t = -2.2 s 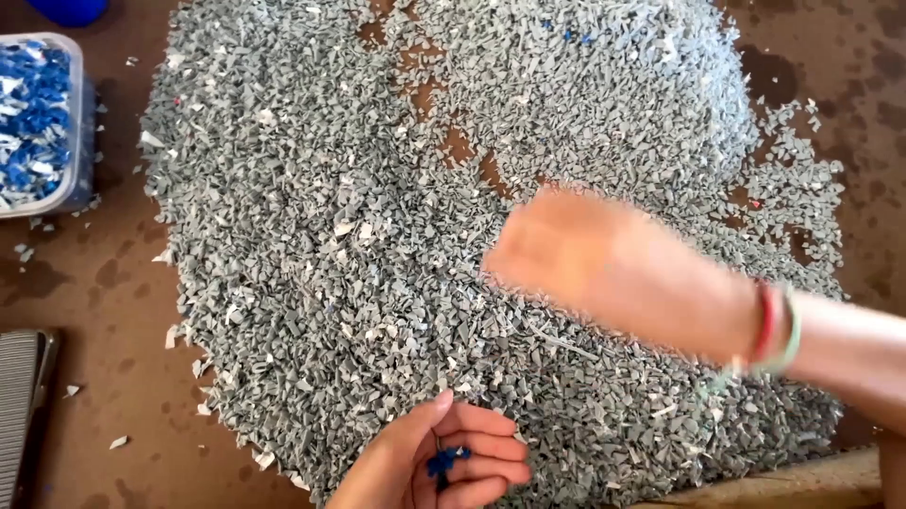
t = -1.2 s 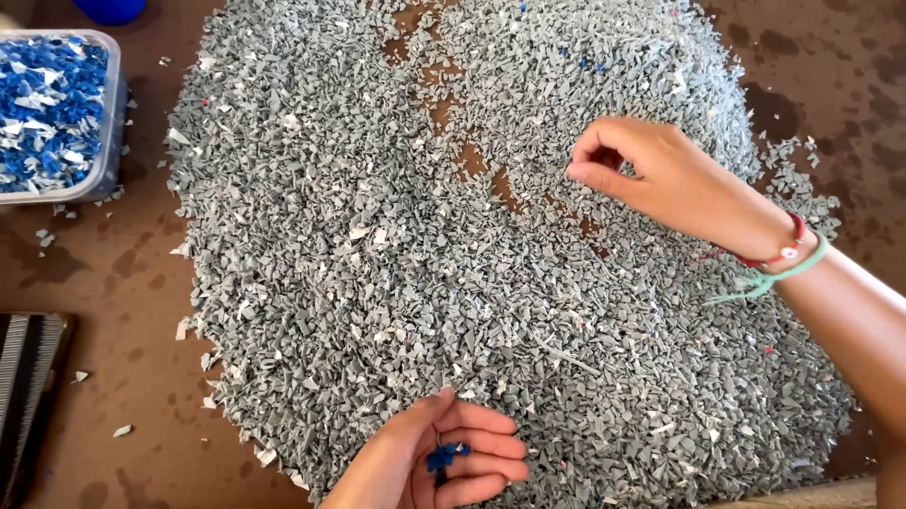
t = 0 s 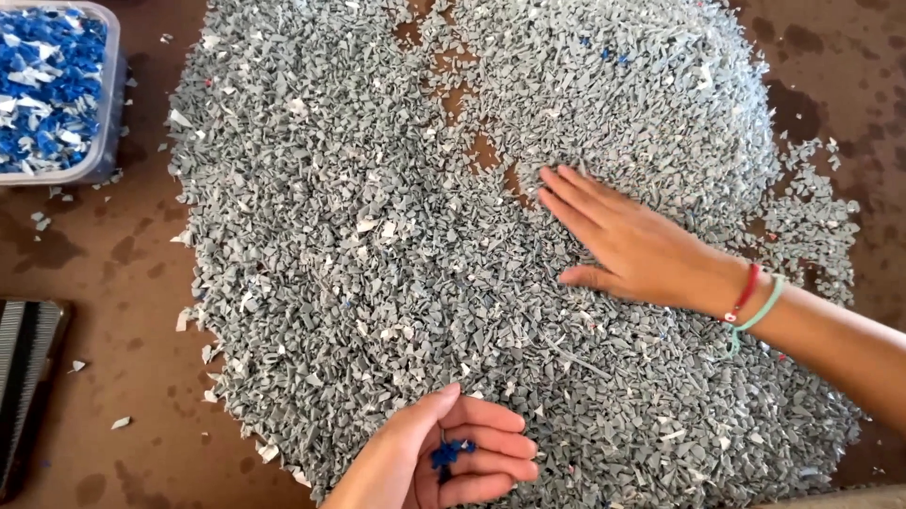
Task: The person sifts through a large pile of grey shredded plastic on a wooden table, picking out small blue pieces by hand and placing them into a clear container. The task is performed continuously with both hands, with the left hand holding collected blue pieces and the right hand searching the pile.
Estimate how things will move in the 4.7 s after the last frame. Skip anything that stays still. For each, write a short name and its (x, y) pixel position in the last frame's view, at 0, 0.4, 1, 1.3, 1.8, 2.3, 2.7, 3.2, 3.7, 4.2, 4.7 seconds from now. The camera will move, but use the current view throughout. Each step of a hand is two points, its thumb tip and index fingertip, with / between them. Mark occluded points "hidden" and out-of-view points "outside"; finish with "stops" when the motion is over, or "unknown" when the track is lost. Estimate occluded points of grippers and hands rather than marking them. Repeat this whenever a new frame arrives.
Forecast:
left hand: (451, 386)/(512, 426) (451, 382)/(510, 422) (455, 380)/(516, 417) (462, 371)/(529, 411) (459, 368)/(524, 405) (460, 370)/(527, 410) (459, 370)/(525, 410) (461, 372)/(526, 412) stops
right hand: (572, 259)/(547, 215) (618, 316)/(557, 231) (600, 193)/(585, 181) (593, 201)/(579, 191) (584, 257)/(565, 250) (582, 205)/(565, 203) (579, 208)/(563, 208) (579, 203)/(560, 208) (582, 208)/(565, 218) (596, 215)/(578, 230) (594, 221)/(578, 240)

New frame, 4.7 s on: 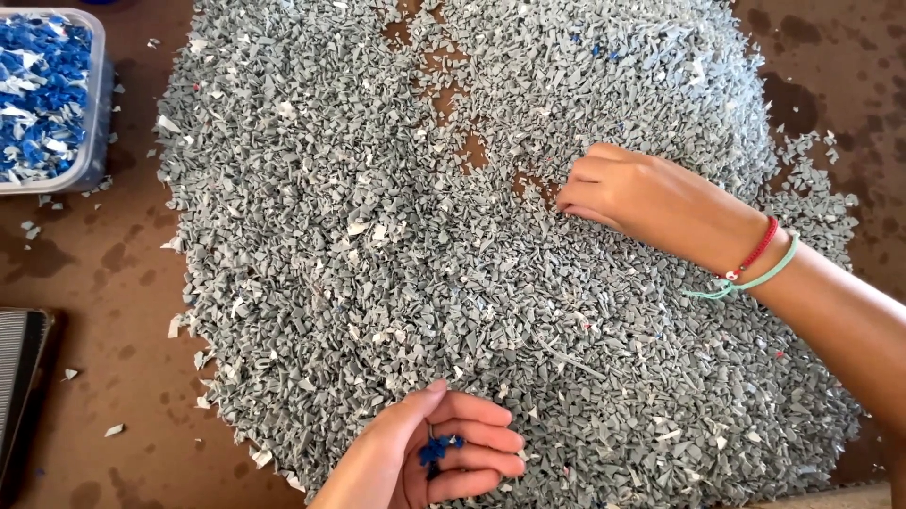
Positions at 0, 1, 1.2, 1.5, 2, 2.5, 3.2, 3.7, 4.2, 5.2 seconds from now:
right hand: (583, 218)/(567, 237) (570, 255)/(557, 289) (484, 462)/(531, 457) outside (490, 252)/(483, 195) (480, 296)/(430, 193) (519, 153)/(513, 134) (510, 138)/(510, 126) (512, 136)/(521, 132) (462, 297)/(442, 220)

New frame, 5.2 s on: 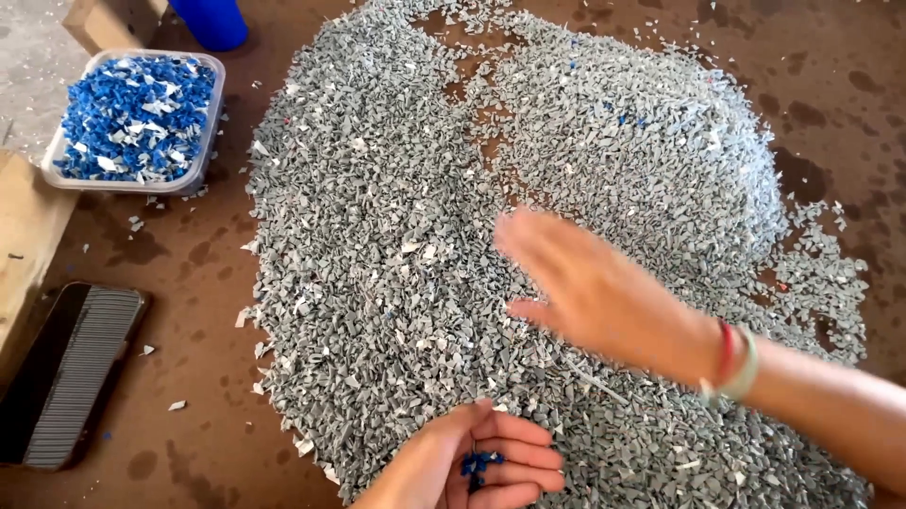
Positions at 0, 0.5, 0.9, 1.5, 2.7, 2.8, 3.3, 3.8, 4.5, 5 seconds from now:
left hand: (490, 394)/(548, 440) (486, 397)/(545, 435) (483, 397)/(543, 434) (485, 394)/(541, 430) (486, 391)/(541, 432) (485, 393)/(540, 432) (485, 394)/(541, 434) (483, 399)/(522, 435) (488, 395)/(543, 437) (484, 396)/(540, 437)
right hand: (510, 309)/(496, 243) (489, 260)/(474, 182) (574, 293)/(537, 225) (583, 196)/(582, 179) (573, 206)/(572, 196) (574, 206)/(574, 197) (570, 208)/(575, 199) (556, 375)/(586, 400) (474, 224)/(479, 152) (569, 350)/(498, 282)

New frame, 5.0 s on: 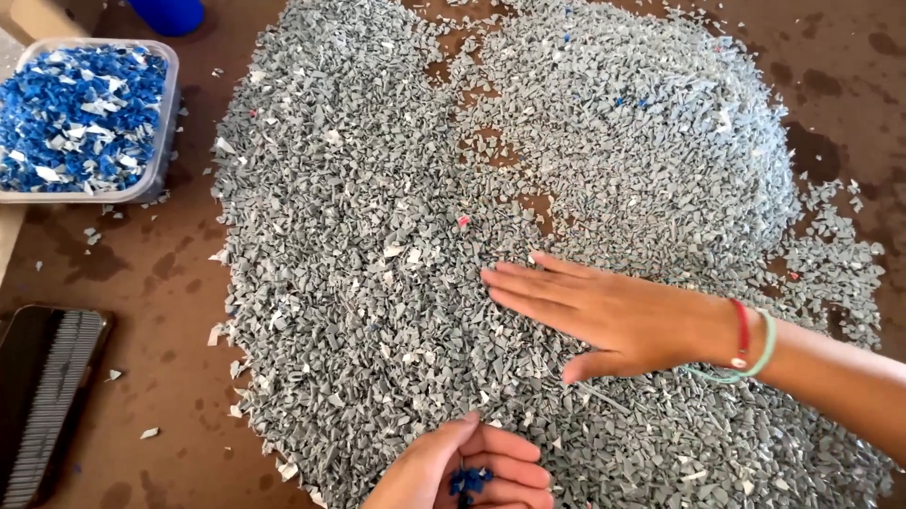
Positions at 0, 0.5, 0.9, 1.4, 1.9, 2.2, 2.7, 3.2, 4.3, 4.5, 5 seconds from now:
left hand: (477, 410)/(537, 453) (476, 412)/(538, 453) (477, 413)/(539, 453) (475, 416)/(518, 436) (475, 413)/(538, 451) (477, 411)/(535, 451) (472, 409)/(523, 441) (470, 408)/(527, 444) (468, 405)/(529, 442) (467, 405)/(528, 443) (464, 406)/(521, 437)
right hand: (565, 376)/(487, 294) (534, 162)/(521, 158) (531, 163)/(531, 150) (502, 508)/(487, 480) (517, 233)/(496, 182) (555, 198)/(527, 168) (606, 217)/(595, 202) (595, 210)/(595, 199) (604, 204)/(601, 208) (613, 195)/(605, 203) (619, 263)/(615, 299)

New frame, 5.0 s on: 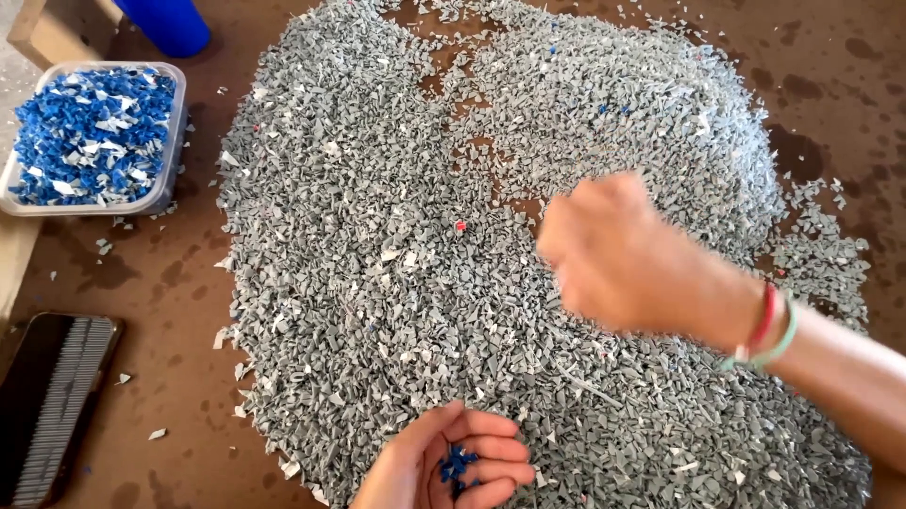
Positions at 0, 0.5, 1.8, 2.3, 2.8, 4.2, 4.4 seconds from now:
left hand: (459, 400)/(515, 429) (451, 384)/(508, 415) (441, 396)/(498, 420) (438, 395)/(497, 419) (440, 393)/(496, 418) (454, 381)/(515, 413) (455, 383)/(515, 415)
right hand: (601, 256)/(597, 289) (532, 330)/(474, 353) (596, 251)/(579, 204) (600, 363)/(538, 267) (566, 359)/(518, 253) (589, 235)/(579, 233) (583, 237)/(577, 239)

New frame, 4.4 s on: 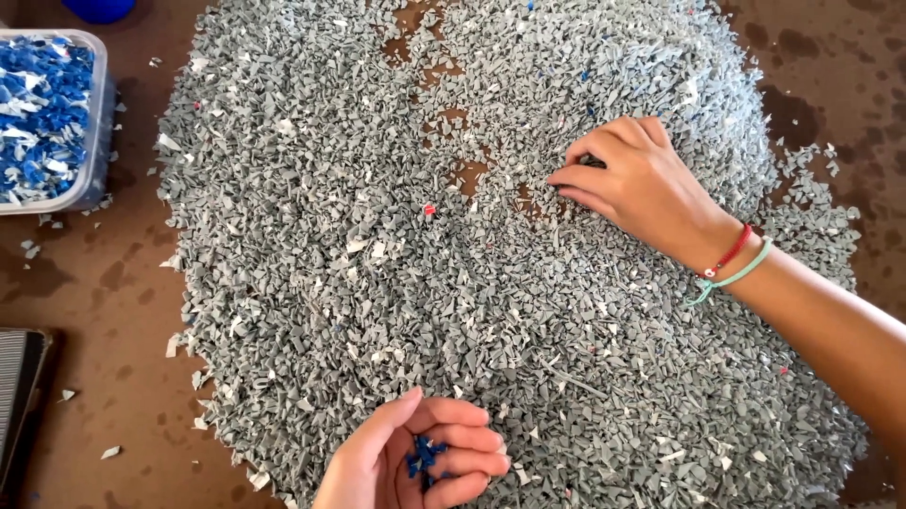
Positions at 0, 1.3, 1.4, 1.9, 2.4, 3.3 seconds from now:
right hand: (564, 221)/(558, 224) (497, 244)/(454, 195) (476, 239)/(438, 175) (500, 298)/(471, 203) (506, 152)/(495, 110) (508, 122)/(506, 122)

